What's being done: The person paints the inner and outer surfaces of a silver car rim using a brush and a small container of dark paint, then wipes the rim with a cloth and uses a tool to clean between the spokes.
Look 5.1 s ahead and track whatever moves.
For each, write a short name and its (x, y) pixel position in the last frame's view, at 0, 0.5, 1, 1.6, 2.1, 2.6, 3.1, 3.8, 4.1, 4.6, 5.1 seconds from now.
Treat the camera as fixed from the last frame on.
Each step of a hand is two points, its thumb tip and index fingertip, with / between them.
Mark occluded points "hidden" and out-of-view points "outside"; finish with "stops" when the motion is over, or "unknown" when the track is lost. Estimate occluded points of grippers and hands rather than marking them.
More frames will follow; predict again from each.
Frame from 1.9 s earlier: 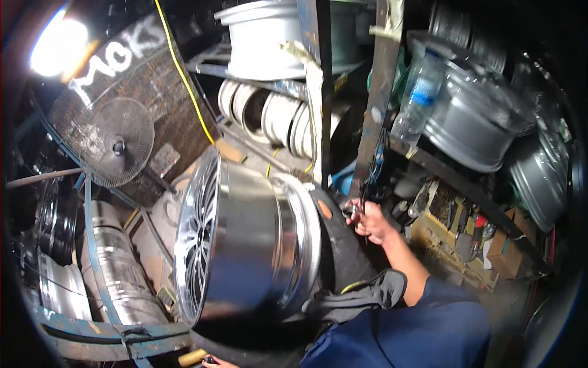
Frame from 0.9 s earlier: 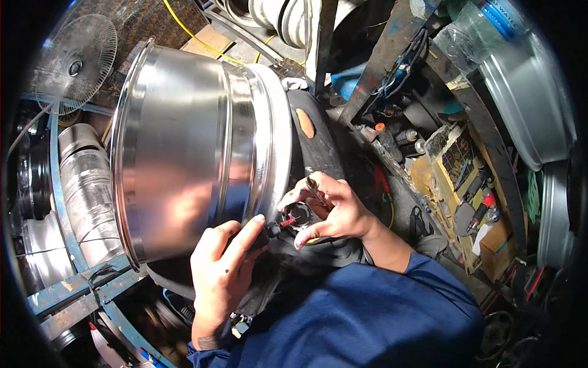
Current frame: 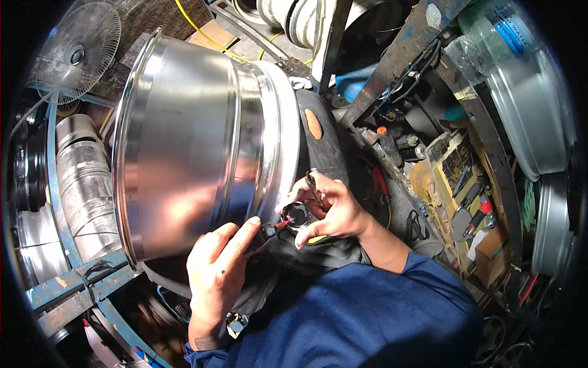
small round black paint cup: (295, 216) (292, 219) (291, 220) stops
thin brown-handled paintbrush: (315, 190) (310, 193) (308, 194) (306, 197) (304, 198) (303, 197) stops
right hand: (300, 244)/(292, 199) (298, 245)/(291, 202) (298, 248)/(288, 204) (298, 249)/(286, 206) (295, 247)/(286, 205) (294, 247)/(282, 206) stops

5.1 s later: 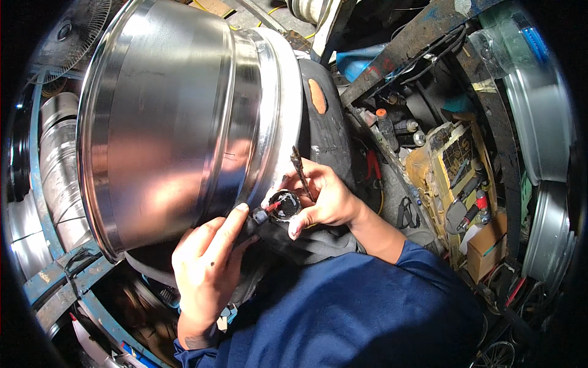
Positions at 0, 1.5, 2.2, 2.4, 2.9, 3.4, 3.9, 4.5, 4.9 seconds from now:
small dark squeeze bottle with red nozzle: (248, 225) (288, 230) (272, 226) (270, 227) (275, 228) (255, 237) (228, 247) (228, 239) (228, 238)
small round black paint cup: (284, 205) (313, 213) (296, 209) (294, 210) (300, 210) (287, 223) (258, 231) (256, 222) (253, 222)
thin brown-handled paintbrush: (302, 175) hidden (356, 175) (353, 179) (377, 191) (415, 212) (340, 190) (382, 131) (379, 166)
left hand: (235, 239)/(242, 209) (314, 227)/(307, 195) (303, 225)/(285, 192) (299, 225)/(284, 193) (303, 224)/(288, 189) (291, 242)/(274, 198) (268, 250)/(241, 207) (265, 242)/(241, 201) (263, 240)/(242, 202)
right hand: (295, 233)/(279, 185) (358, 173)/(350, 137) (362, 183)/(355, 155) (357, 192)/(352, 160) (382, 201)/(373, 173) (425, 191)/(374, 184) (331, 200)/(302, 185) (360, 137)/(359, 137) (362, 162)/(355, 158)

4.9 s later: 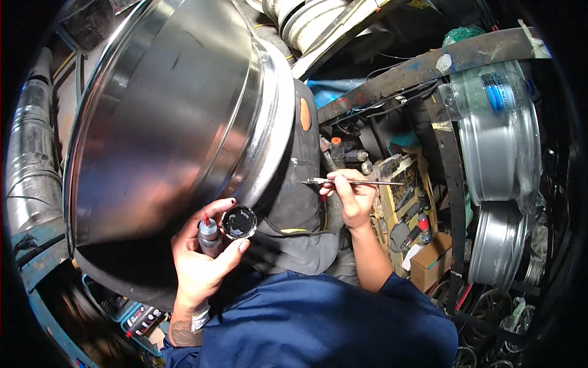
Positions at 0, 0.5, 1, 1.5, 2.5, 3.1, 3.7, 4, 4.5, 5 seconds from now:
small dark squeeze bottle with red nozzle: (210, 237) (213, 246) (213, 244) (216, 244) (245, 236) (252, 228) (252, 229) (255, 228) (248, 228) (248, 228)
small round black paint cup: (239, 223) (240, 227) (239, 222) (242, 225) (286, 207) (280, 212) stops
thin brown-handled paintbrush: (352, 182) (327, 237) (322, 241) (331, 225) (329, 205) (321, 203) stops
left hand: (247, 242)/(229, 201) (247, 245)/(224, 205) (247, 247)/(225, 204) (248, 245)/(229, 204) (272, 246)/(259, 196) (249, 250)/(253, 171) (249, 256)/(255, 170) (246, 253)/(264, 173) (235, 256)/(260, 184) (236, 255)/(258, 188)
right hand: (338, 177)/(331, 174) (315, 249)/(309, 220) (294, 261)/(290, 231) (304, 240)/(300, 219) (286, 228)/(319, 202) (280, 236)/(312, 209) (287, 232)/(313, 210) (285, 233)/(313, 210) (282, 237)/(310, 210) (282, 237)/(310, 212)

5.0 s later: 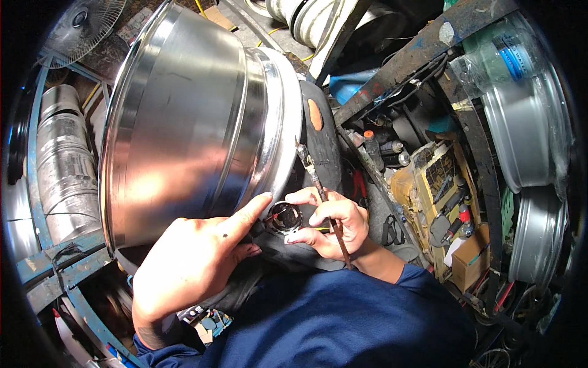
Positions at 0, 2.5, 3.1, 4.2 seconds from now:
small round black paint cup: (286, 217) (272, 222) stops
thin brown-handled paintbrush: (326, 202) (339, 252) (327, 255) (332, 244)
left hand: (246, 255)/(262, 194) (282, 240)/(256, 205) (281, 240)/(254, 205) (280, 240)/(260, 206)
right hand: (290, 238)/(314, 214) (300, 283)/(299, 231) (299, 279)/(296, 233) (293, 246)/(300, 224)

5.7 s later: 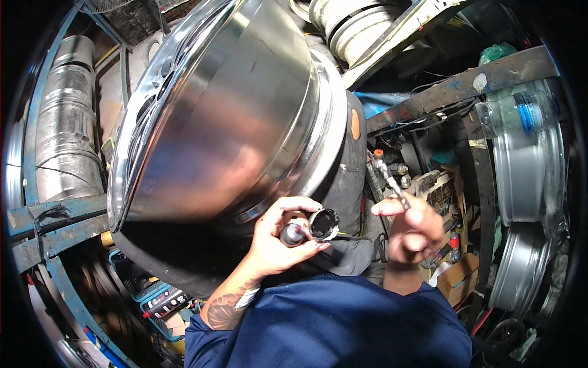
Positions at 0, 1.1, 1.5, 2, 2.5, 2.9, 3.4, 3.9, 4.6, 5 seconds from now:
small dark squeeze bottle with red nozzle: (293, 235) (335, 216) (336, 217) (344, 219) (360, 263) (353, 263) (352, 262) (379, 237) (408, 207) (393, 204)
small round black paint cup: (323, 224) (350, 214) stops
thin brown-handled paintbrush: (399, 193) (363, 216) (374, 210) (376, 216) (380, 237) (369, 239) (368, 241) (400, 215) (434, 185) (423, 187)
left hand: (323, 242)/(314, 204) (341, 230)/(312, 173) (340, 230)/(308, 174) (348, 238)/(292, 181) (325, 269)/(258, 184) (317, 261)/(270, 189) (307, 255)/(278, 191) (156, 318)/(107, 319) (196, 273)/(159, 258) (196, 278)/(181, 244)
right hand: (402, 241)/(402, 210) (344, 222)/(357, 200) (344, 221)/(367, 195) (335, 241)/(372, 201) (364, 272)/(369, 238) (359, 275)/(358, 244) (358, 275)/(355, 243) (385, 251)/(393, 206) (414, 227)/(431, 172) (394, 223)/(415, 179)

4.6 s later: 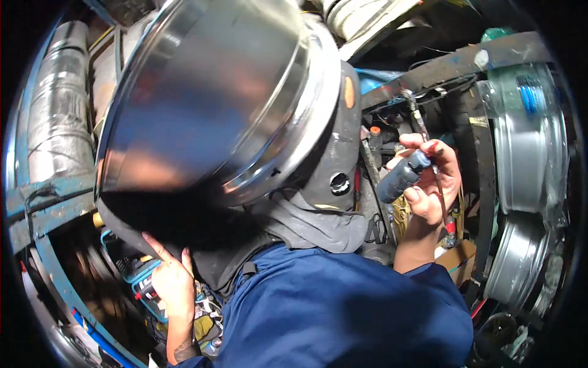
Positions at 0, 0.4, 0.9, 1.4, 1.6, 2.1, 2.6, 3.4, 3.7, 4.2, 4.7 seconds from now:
small dark squeeze bottle with red nozzle: (401, 178) (386, 175) (386, 167) (376, 171) (377, 173) (382, 164) (392, 169) (387, 160) (367, 150) (339, 187) (310, 170)
thin brown-handled paintbrush: (430, 155) (419, 158) (419, 164) (409, 165) (409, 167) (415, 155) (425, 165) (415, 150) (403, 153) (376, 178) (407, 177)
left hand: (182, 249)/(144, 232) (181, 254)/(167, 218) (250, 258)/(245, 238) (279, 225)/(287, 194) (266, 242)/(256, 209) (158, 256)/(127, 250) (266, 235)/(245, 198) (198, 254)/(191, 233) (240, 262)/(230, 261) (334, 202)/(337, 159) (319, 193)/(307, 159)
right hand: (408, 200)/(427, 141) (387, 196)/(410, 149) (385, 184)/(414, 144) (378, 188)/(404, 150) (379, 188)/(405, 151) (386, 179)/(416, 135) (393, 185)/(422, 146) (387, 174)/(413, 137) (362, 169)/(395, 126) (338, 205)/(370, 159) (429, 195)/(405, 165)

